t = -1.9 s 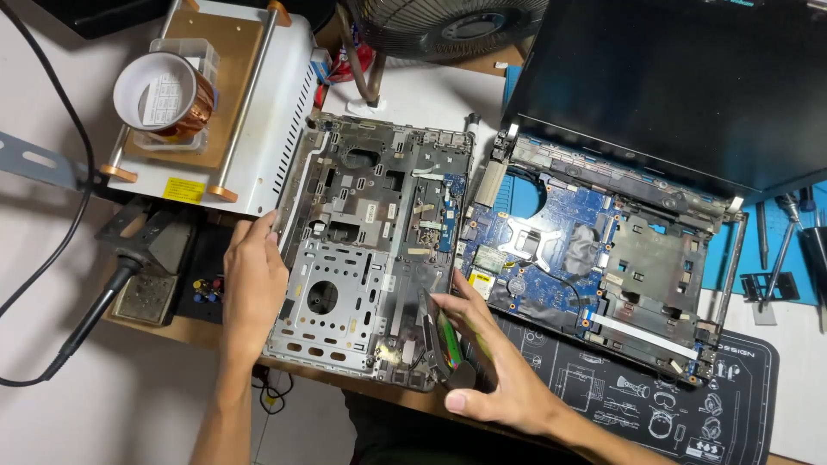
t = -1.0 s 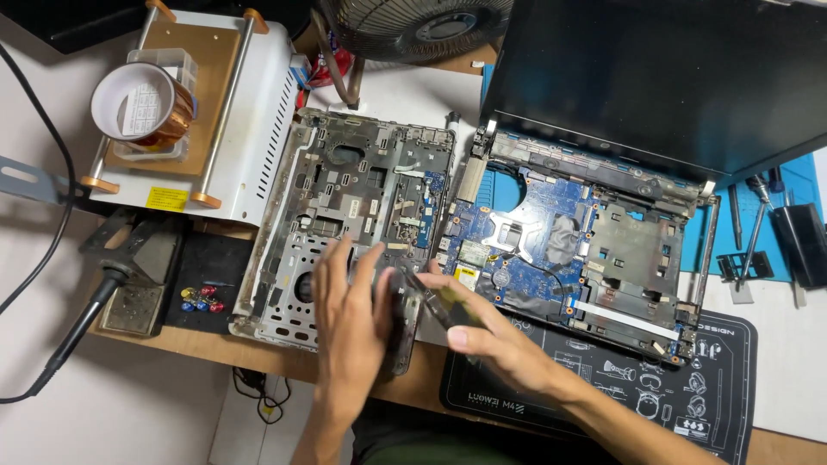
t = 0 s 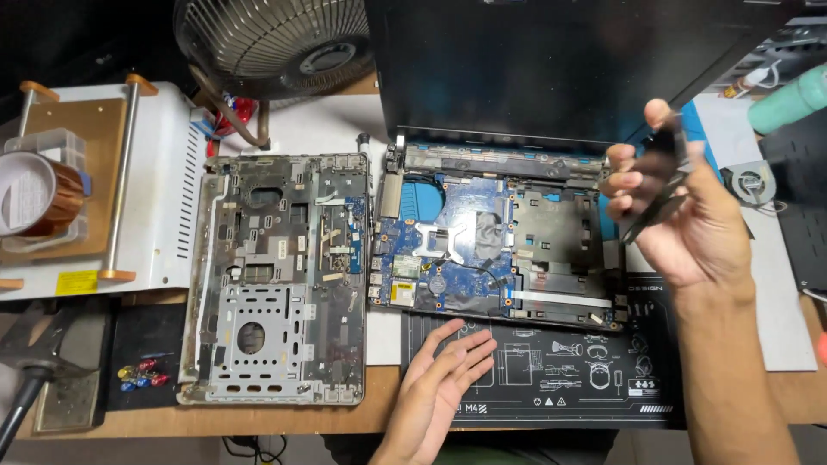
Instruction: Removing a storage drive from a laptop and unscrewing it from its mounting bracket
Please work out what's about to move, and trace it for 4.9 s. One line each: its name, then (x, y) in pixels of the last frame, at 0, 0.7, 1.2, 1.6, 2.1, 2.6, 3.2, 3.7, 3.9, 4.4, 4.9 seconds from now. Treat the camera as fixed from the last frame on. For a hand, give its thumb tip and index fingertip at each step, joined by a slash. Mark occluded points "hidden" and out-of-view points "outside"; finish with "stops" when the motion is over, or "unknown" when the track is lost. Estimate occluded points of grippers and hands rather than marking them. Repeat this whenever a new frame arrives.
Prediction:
black SSD with green label in bracket: (656, 178) (578, 125) (649, 123) (592, 111) (236, 228) (107, 227) (137, 211) (438, 166) (429, 171) (470, 165) (527, 182)
opened laptop with exposed blue motherboard: (507, 174) (505, 169) (518, 174) (461, 191) (278, 291) (208, 309) (213, 304) (223, 275) (217, 273) stops
black and white pen-shaped tool: (363, 145) (363, 145) (363, 145) (363, 145) (363, 145) (363, 145) (363, 145) (363, 145) (373, 153) (396, 173) (397, 170)
left hand: (456, 345)/(465, 320) (426, 333)/(428, 307) (460, 342)/(447, 359) (481, 384)/(494, 380) (418, 410)/(411, 376) (367, 380)/(393, 345) (367, 365)/(402, 324) (367, 346)/(381, 303) (370, 328)/(373, 288) (403, 311)/(389, 272) (521, 194)/(491, 164)
right hand: (688, 142)/(656, 113) (555, 27)/(591, 8) outside/(628, 75) (441, 4)/(528, 62) (5, 229)/(47, 189) outside outside (379, 142)/(352, 125) (380, 151)/(352, 142) (415, 157)/(408, 151) (535, 98)/(542, 107)

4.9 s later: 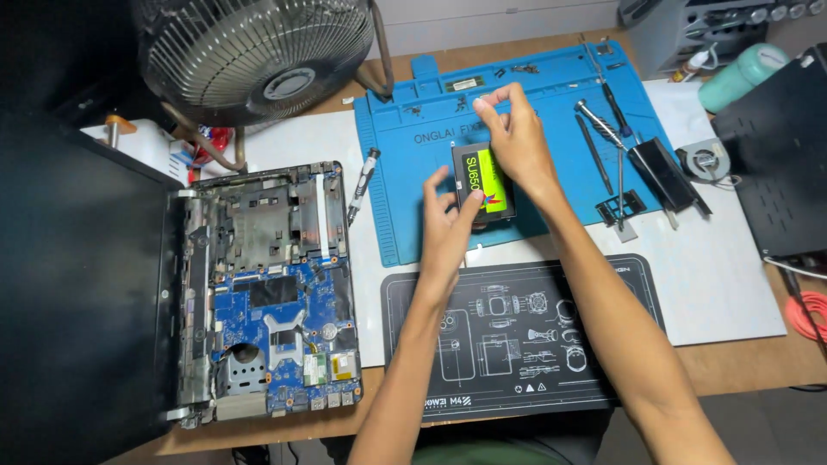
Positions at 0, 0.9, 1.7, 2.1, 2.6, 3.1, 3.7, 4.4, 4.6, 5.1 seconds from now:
black SSD with green label in bracket: (483, 182) (474, 133) (495, 190) (488, 187) (495, 203) (498, 203) (480, 187) (480, 172) (492, 165) (480, 129)
black and silver precision screwdriver: (600, 124) (612, 92) (598, 99) (567, 123) (544, 170) (540, 180) (559, 171) (616, 133) (627, 135) (593, 120)
thin metal spudger: (620, 185) hidden (553, 130) (515, 129) (532, 131) (535, 136) (497, 147) (588, 87) (599, 100) (588, 86)
left hand: (477, 194)/(449, 168) (472, 127)/(469, 114) (518, 143)/(531, 141) (515, 140)/(523, 155) (533, 157)/(533, 172) (532, 158)/(533, 173) (499, 140)/(510, 145) (468, 120)/(488, 124) (479, 128)/(484, 123) (479, 135)/(467, 115)
right hand: (479, 104)/(488, 112) (605, 105)/(615, 89) (582, 101)/(590, 91) (557, 123)/(559, 114) (537, 132)/(522, 137) (538, 130)/(531, 144) (556, 123)/(549, 129) (598, 120)/(604, 122) (609, 133)/(617, 133) (584, 108)/(591, 108)

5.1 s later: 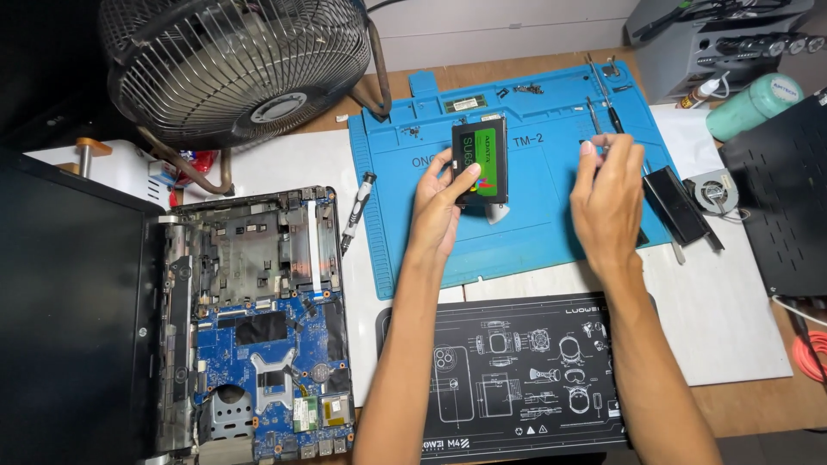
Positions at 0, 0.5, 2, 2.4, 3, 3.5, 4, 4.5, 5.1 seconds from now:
black SSD with green label in bracket: (479, 161) (459, 153) (456, 132) (459, 131) (457, 134) (460, 133) (466, 132) stops
black and silver precision screwdriver: (600, 158) (526, 185) (518, 187) (515, 201) (507, 205) stops
thin metal spudger: (596, 124) (603, 146) stops
left hand: (478, 169)/(466, 145) (450, 152)/(447, 141) (453, 155)/(441, 134) (450, 151)/(440, 132) (446, 154)/(439, 135) (448, 153)/(440, 135) (455, 153)/(443, 134) stops
right hand: (591, 145)/(597, 144) (540, 164)/(514, 166) (503, 184)/(509, 172) (499, 198)/(504, 187) (493, 204)/(496, 193) (490, 206)/(493, 195) (487, 205)/(487, 202) (499, 193)/(495, 219) (484, 210)/(509, 187)

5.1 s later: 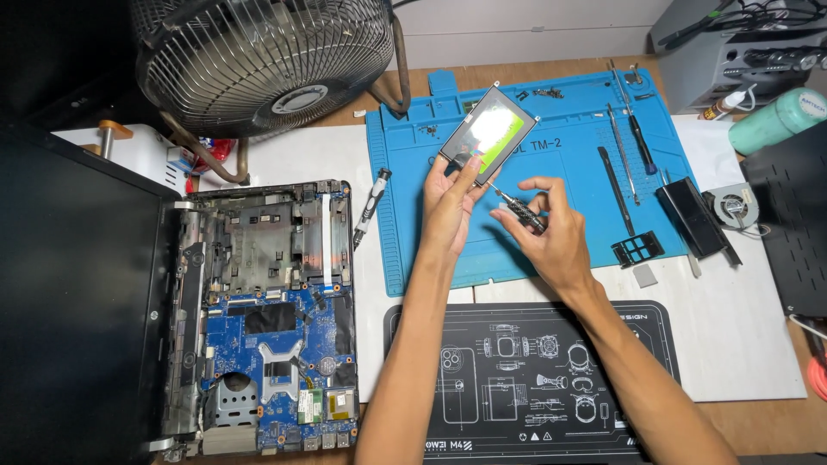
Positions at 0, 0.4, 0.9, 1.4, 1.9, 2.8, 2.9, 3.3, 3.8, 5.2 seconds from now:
right hand: (501, 213)/(528, 191) (503, 210)/(524, 201) (502, 211)/(524, 198) (500, 211)/(519, 196) (513, 202)/(504, 210) (499, 213)/(519, 199) (507, 202)/(504, 197) (504, 208)/(510, 198) (515, 201)/(507, 208) (504, 210)/(512, 203)

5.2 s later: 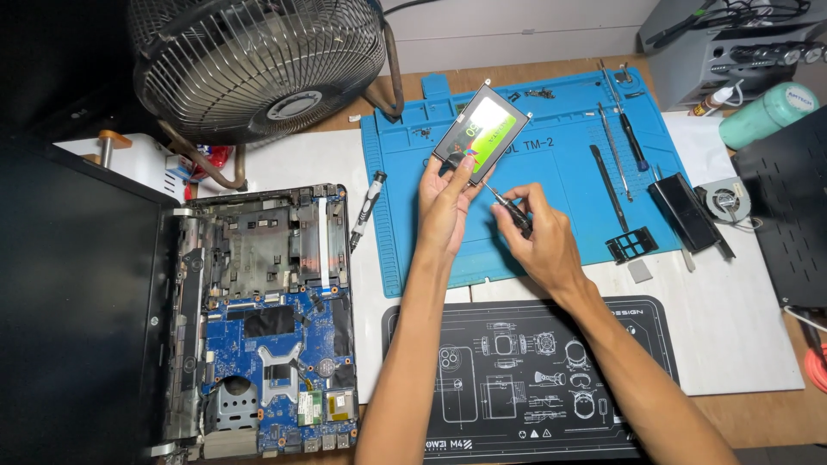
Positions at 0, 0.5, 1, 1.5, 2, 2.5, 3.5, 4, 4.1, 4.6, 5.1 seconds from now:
black SSD with green label in bracket: (481, 134) (479, 134) (479, 134) (433, 127) (404, 129) (383, 130) (373, 126) (392, 126) (396, 127) (419, 137) (440, 145)
black and silver precision screwdriver: (510, 211) (509, 210) (511, 210) (510, 208) (500, 214) (461, 210) hidden hidden hidden (481, 194) (503, 196)
left hand: (472, 158)/(458, 134) (473, 157)/(458, 134) (470, 158)/(455, 133) (435, 152)/(416, 137) (410, 155)/(401, 145) (391, 159)/(379, 151) (381, 156)/(372, 149) (393, 151)/(386, 141) (397, 151)/(390, 140) (410, 147)/(398, 134) (428, 143)/(426, 133)
right hand: (497, 209)/(505, 202) (495, 213)/(509, 199) (499, 205)/(496, 199) (496, 207)/(495, 199) (492, 211)/(492, 196) (451, 208)/(442, 189) (396, 187)/(398, 167) (410, 194)/(416, 192) (407, 193)/(409, 183) (474, 198)/(475, 179) (494, 191)/(497, 173)

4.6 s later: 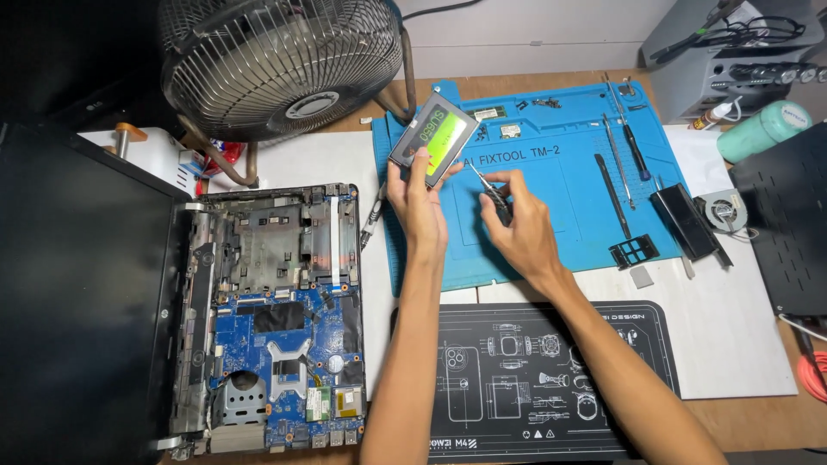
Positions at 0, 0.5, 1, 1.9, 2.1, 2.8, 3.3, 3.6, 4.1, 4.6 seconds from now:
black SSD with green label in bracket: (434, 139) (455, 147) stops
black and silver precision screwdriver: (492, 196) (515, 199) (514, 200) (510, 191) (514, 198) (510, 196) (509, 196) (505, 189) (505, 189) (509, 197)
left hand: (425, 148)/(413, 136) (444, 145)/(441, 136) (455, 148)/(435, 137) (468, 152)/(445, 137) (467, 153)/(441, 136) stops
right hand: (485, 200)/(487, 182) (505, 193)/(509, 176) (504, 193)/(504, 183) (519, 182)/(498, 206) (496, 195)/(514, 191) (523, 181)/(490, 201) (520, 182)/(492, 201) (512, 184)/(494, 188) (515, 184)/(492, 191) (521, 183)/(491, 200)

